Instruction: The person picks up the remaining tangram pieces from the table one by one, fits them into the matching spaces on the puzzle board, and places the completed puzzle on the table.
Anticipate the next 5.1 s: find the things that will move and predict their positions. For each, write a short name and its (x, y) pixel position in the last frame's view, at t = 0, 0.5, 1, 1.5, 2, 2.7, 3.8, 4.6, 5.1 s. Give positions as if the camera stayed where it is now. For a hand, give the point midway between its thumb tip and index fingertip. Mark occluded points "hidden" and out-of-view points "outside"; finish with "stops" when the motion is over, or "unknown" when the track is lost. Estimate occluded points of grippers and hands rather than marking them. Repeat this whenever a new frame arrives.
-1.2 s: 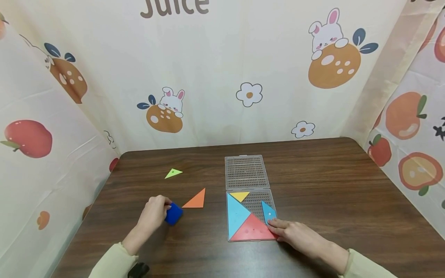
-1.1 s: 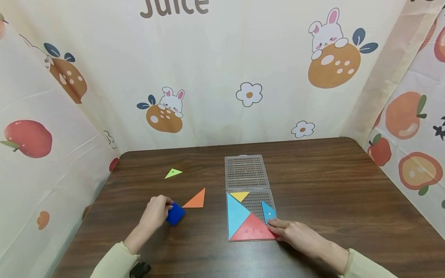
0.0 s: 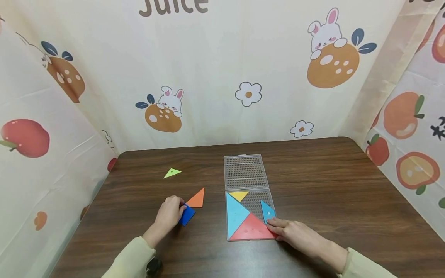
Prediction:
dark blue square tangram piece: (186, 215) (187, 212) (187, 211) (188, 210) (198, 209) (222, 202) (254, 203) (259, 202) (260, 202)
left hand: (184, 208) (188, 214) (187, 215) (188, 215) (199, 212) (222, 205) (255, 207) (258, 207) (259, 207)

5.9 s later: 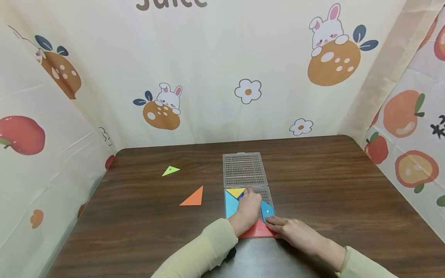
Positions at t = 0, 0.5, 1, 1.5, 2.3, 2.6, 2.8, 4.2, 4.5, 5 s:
left hand: (257, 204) (254, 205) (237, 194) (212, 179) (179, 173) (174, 171) (173, 172) (170, 171) stops

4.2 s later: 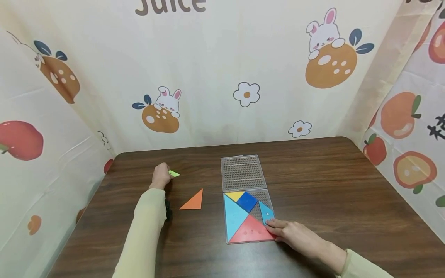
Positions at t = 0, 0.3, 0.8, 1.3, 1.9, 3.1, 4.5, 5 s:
small lime green triangle tangram piece: (172, 174) (173, 174) (174, 176) (176, 181) (177, 181) (175, 180) (178, 183) (177, 185)
left hand: (170, 174) (169, 175) (168, 175) (171, 183) (169, 183) (171, 182) (176, 180) (176, 180)

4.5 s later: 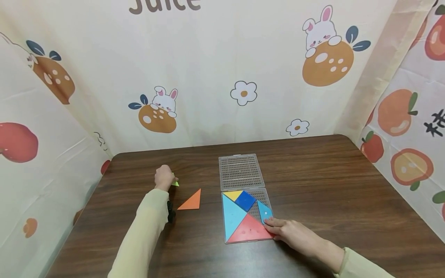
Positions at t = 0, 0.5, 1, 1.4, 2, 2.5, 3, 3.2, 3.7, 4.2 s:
small lime green triangle tangram piece: (175, 183) (174, 186) (173, 186) (172, 185) (191, 186) (213, 193) (230, 197) (237, 199) (248, 205) (254, 209)
left hand: (173, 180) (173, 181) (171, 180) (170, 179) (190, 182) (212, 188) (229, 192) (236, 194) (248, 200) (253, 204)

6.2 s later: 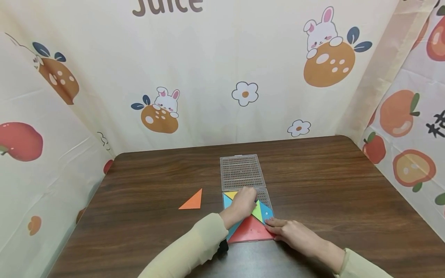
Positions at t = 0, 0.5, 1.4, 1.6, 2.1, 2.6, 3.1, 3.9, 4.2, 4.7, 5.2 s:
orange triangle tangram piece: (193, 202) (193, 202) (193, 202) (193, 202) (193, 202) (193, 202) (193, 202) (194, 201) (193, 201) (192, 200) (205, 192)
left hand: (256, 205) (259, 214) (255, 219) (247, 216) (227, 208) (204, 206) (197, 203) (196, 200) (195, 198) (192, 191) (201, 185)

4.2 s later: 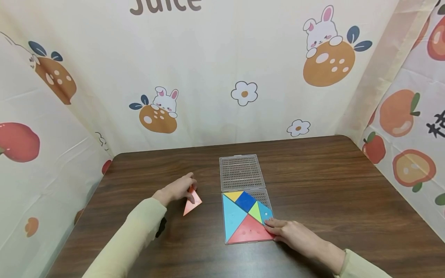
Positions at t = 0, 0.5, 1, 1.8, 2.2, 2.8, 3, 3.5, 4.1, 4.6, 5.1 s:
orange triangle tangram piece: (192, 202) (191, 201) (204, 193) (235, 189) (247, 187) (257, 190) (258, 191) (260, 193) (261, 195) stops
left hand: (194, 199) (191, 191) (201, 186) (228, 183) (239, 182) (250, 185) (251, 186) (253, 188) (255, 190) stops

